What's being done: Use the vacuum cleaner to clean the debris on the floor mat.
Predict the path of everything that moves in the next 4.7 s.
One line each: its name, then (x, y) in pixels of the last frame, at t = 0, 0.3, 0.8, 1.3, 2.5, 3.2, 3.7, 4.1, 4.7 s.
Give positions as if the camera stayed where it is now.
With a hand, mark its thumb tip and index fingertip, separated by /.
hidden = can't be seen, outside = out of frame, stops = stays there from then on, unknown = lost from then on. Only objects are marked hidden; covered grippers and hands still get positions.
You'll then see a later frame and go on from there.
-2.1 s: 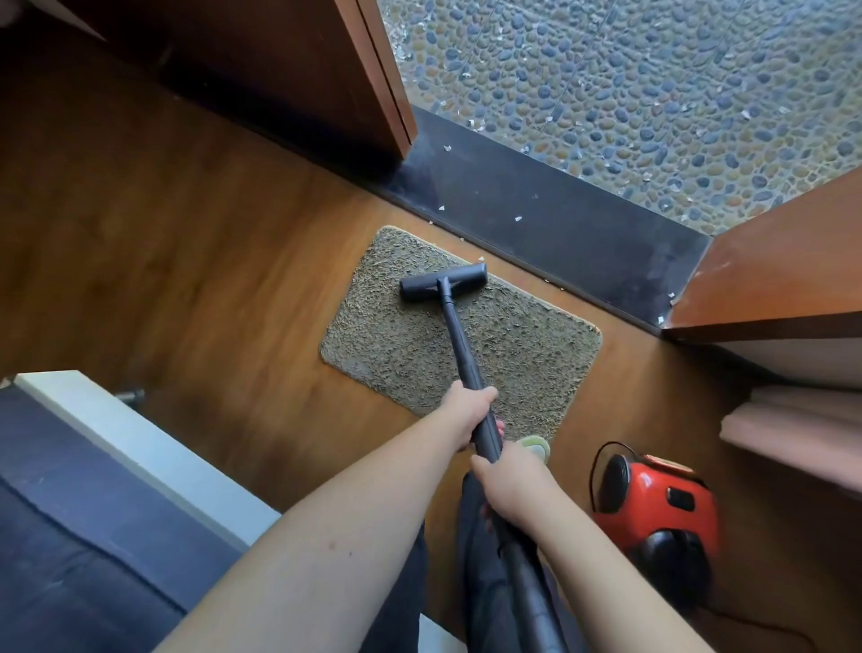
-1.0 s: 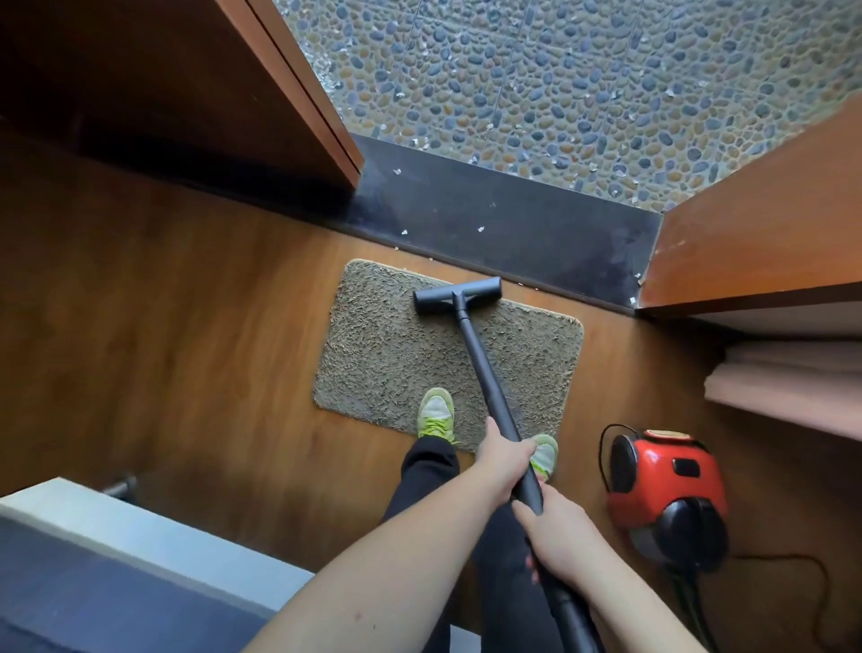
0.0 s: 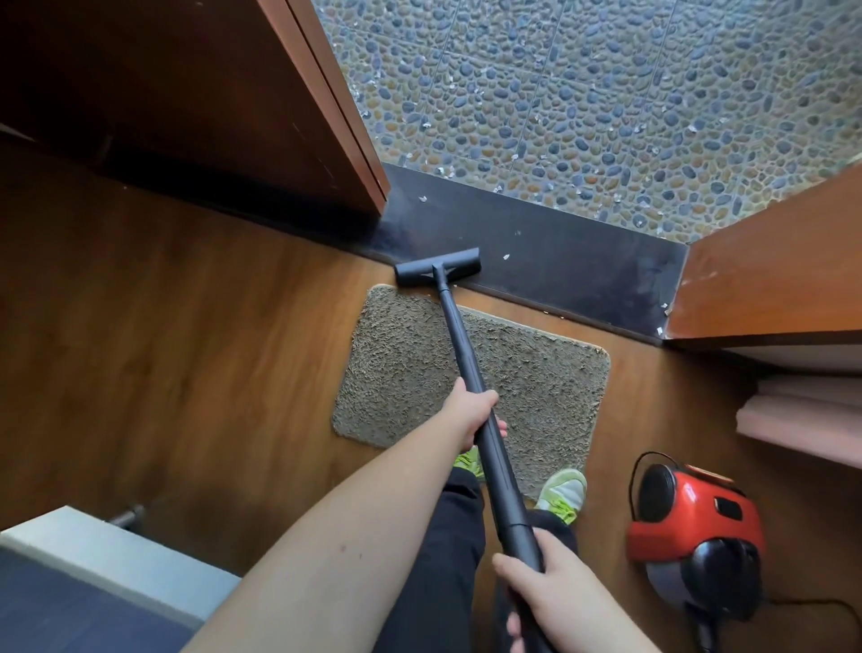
black vacuum wand with hose and floor nozzle: (471, 377) (464, 339) (480, 320) (593, 400) (531, 465) (535, 491) (534, 465) (651, 522) (724, 530)
left hand: (492, 398)/(471, 382) (490, 369)/(469, 353) (493, 346)/(480, 327) (598, 423)/(565, 388) (539, 477)/(501, 443) (546, 509)/(515, 478) (541, 474)/(510, 442) (655, 555)/(609, 495) (705, 557)/(665, 489)
right hand: (487, 563)/(497, 546) (484, 489)/(488, 486) (482, 425)/(488, 428) (611, 541)/(616, 545) (572, 630)/(576, 631) outside (572, 617)/(580, 621) outside outside

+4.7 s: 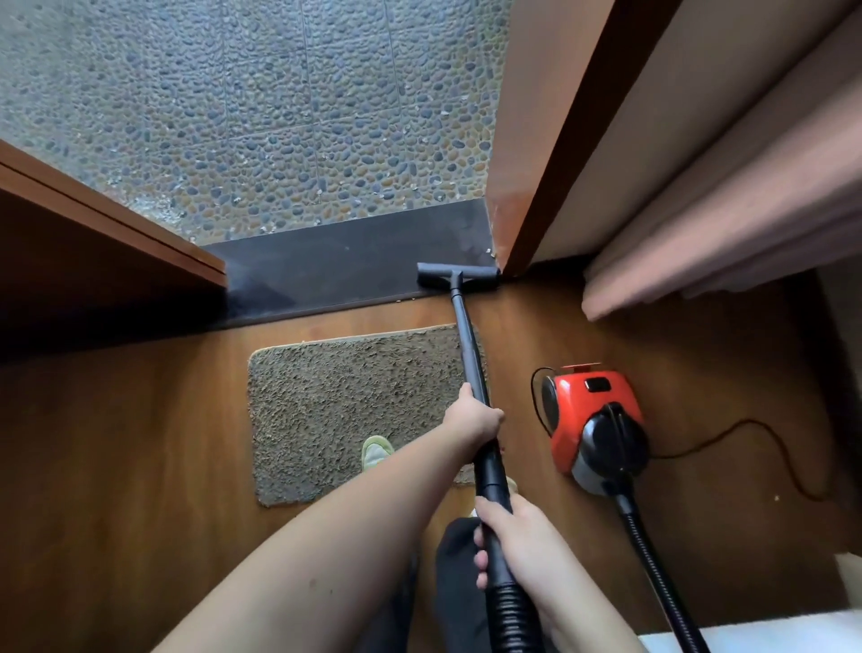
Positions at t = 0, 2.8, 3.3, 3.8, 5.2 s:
black vacuum wand with hose and floor nozzle: (475, 381) (387, 374) (397, 358) (415, 368) (473, 377)
left hand: (499, 415)/(467, 381) (388, 412)/(384, 372) (403, 388)/(395, 355) (429, 394)/(417, 361) (494, 406)/(470, 378)

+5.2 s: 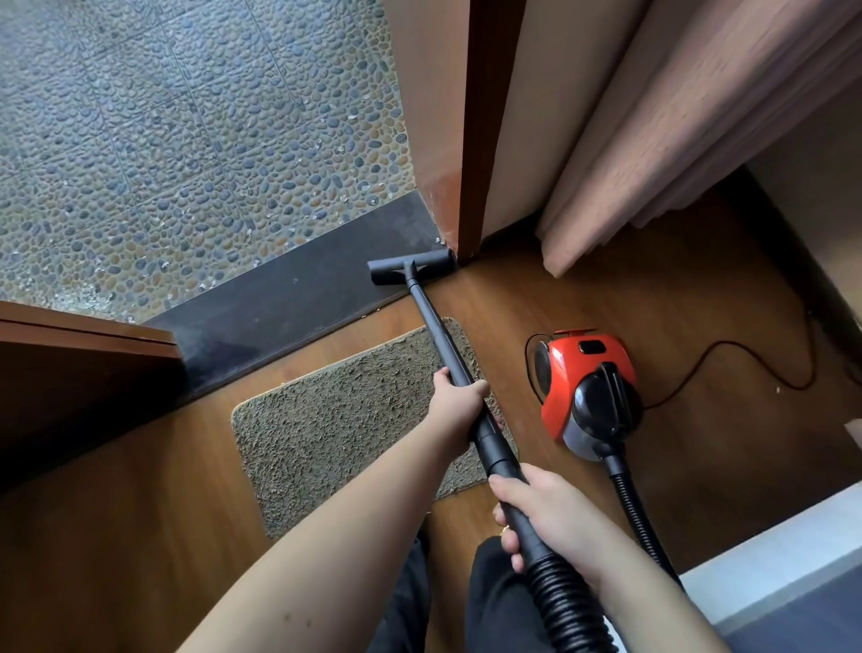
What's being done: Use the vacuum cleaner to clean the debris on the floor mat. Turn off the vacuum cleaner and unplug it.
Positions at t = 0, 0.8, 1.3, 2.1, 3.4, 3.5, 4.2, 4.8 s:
black vacuum wand with hose and floor nozzle: (457, 369) (454, 357) (470, 445) (483, 430) (477, 435) (477, 421) (519, 376) (514, 359)
left hand: (487, 391)/(455, 370) (486, 370)/(450, 359) (491, 474)/(465, 454) (509, 451)/(493, 442) (501, 456)/(469, 413) (513, 456)/(495, 419) (523, 396)/(551, 389) (531, 405)/(543, 373)
right hand: (482, 480)/(491, 490) (494, 466)/(501, 473) (504, 626)/(507, 624) (515, 579)/(516, 585) (599, 409)/(582, 397) (607, 383)/(590, 371) (595, 366)/(592, 346) (596, 365)/(585, 343)

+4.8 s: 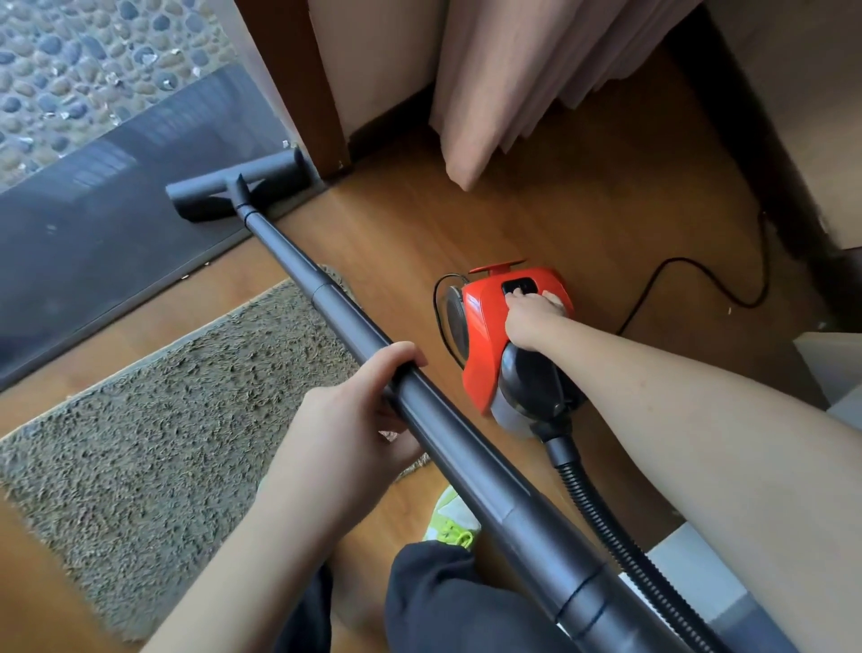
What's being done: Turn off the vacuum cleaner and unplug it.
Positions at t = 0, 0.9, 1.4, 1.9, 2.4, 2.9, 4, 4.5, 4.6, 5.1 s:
black vacuum wand with hose and floor nozzle: (373, 350) (352, 397) outside hidden hidden hidden hidden hidden hidden hidden
red and black vacuum cleaner body: (519, 343) (519, 343) (519, 343) (519, 343) (519, 343) (524, 366) (529, 337) (538, 307) (533, 298) (546, 286)
left hand: (413, 438)/(432, 373) (407, 475)/(415, 392) unknown
right hand: (527, 315)/(511, 284) (535, 357)/(517, 338) unknown

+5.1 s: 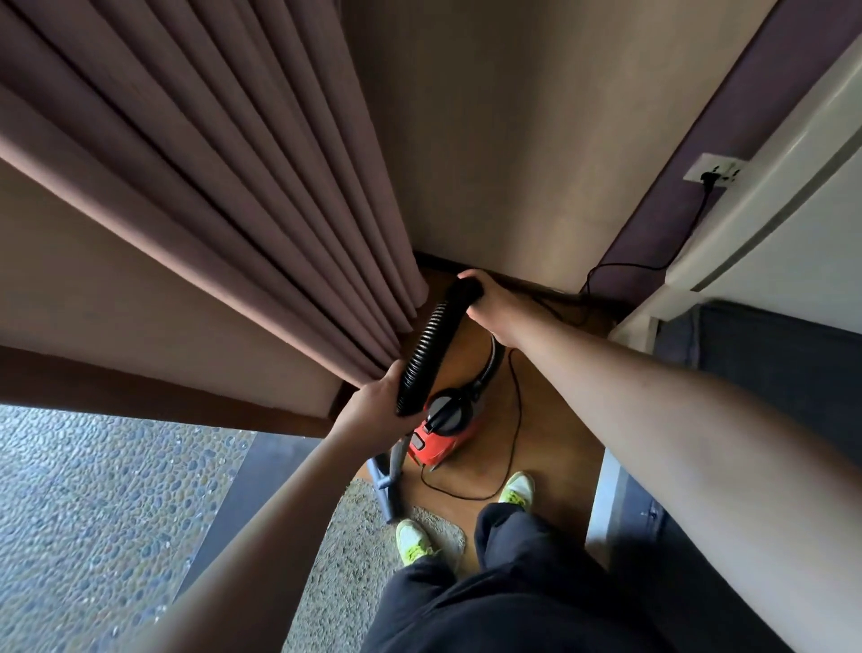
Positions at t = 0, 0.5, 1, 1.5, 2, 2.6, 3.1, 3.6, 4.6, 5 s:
black vacuum wand with hose and floor nozzle: (407, 407) (445, 371) (475, 337) (494, 293) (518, 264) (533, 260) (562, 245) (548, 203) (573, 171) (565, 179)
red and black vacuum cleaner body: (443, 423) (443, 420) (444, 408) (464, 369) (477, 342) (476, 346) (473, 348) (468, 344) (486, 340) (486, 340)
left hand: (429, 411)/(412, 381) (467, 364)/(452, 329) (501, 311)/(481, 273) (517, 269)/(494, 238) (548, 233)/(524, 213) (582, 181)/(555, 162) (604, 156)/(572, 131) (561, 139)/(546, 95) (609, 118)/(585, 97) (618, 141)/(580, 133)
right hand: (465, 294)/(459, 276) (478, 242)/(474, 258) (496, 191)/(492, 200) (517, 148)/(512, 151) (540, 143)/(530, 156) (527, 338)/(531, 304) (544, 277)/(552, 271) (532, 231)/(544, 218) (590, 190)/(584, 173) (622, 199)/(618, 183)

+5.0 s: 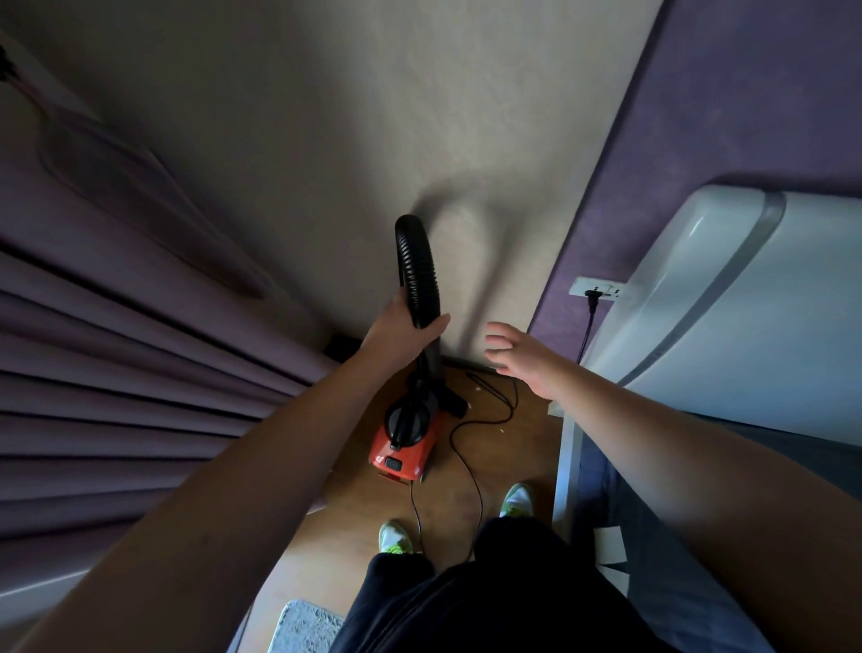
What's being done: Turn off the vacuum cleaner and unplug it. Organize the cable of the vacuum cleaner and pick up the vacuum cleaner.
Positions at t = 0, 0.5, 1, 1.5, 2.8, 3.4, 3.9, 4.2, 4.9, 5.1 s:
black power cord with plug: (465, 423) (465, 423) (465, 423) (527, 383) (519, 427) (424, 501) (346, 627) outside outside outside
left hand: (453, 322)/(422, 300) (491, 366)/(481, 359) (541, 336)/(542, 298) (544, 332)/(546, 294) (543, 423)/(538, 436) (319, 383)/(329, 405) (324, 535)/(329, 534) (257, 627)/(273, 615) outside/(267, 648) (198, 634)/(225, 638)
right hand: (486, 354)/(486, 327) (568, 335)/(565, 319) (581, 323)/(603, 302) (574, 326)/(576, 327) (514, 458)/(510, 451) (518, 453)/(517, 451) (403, 523)/(393, 524) (306, 563)/(282, 577) (282, 550)/(292, 543) (276, 560)/(271, 562)

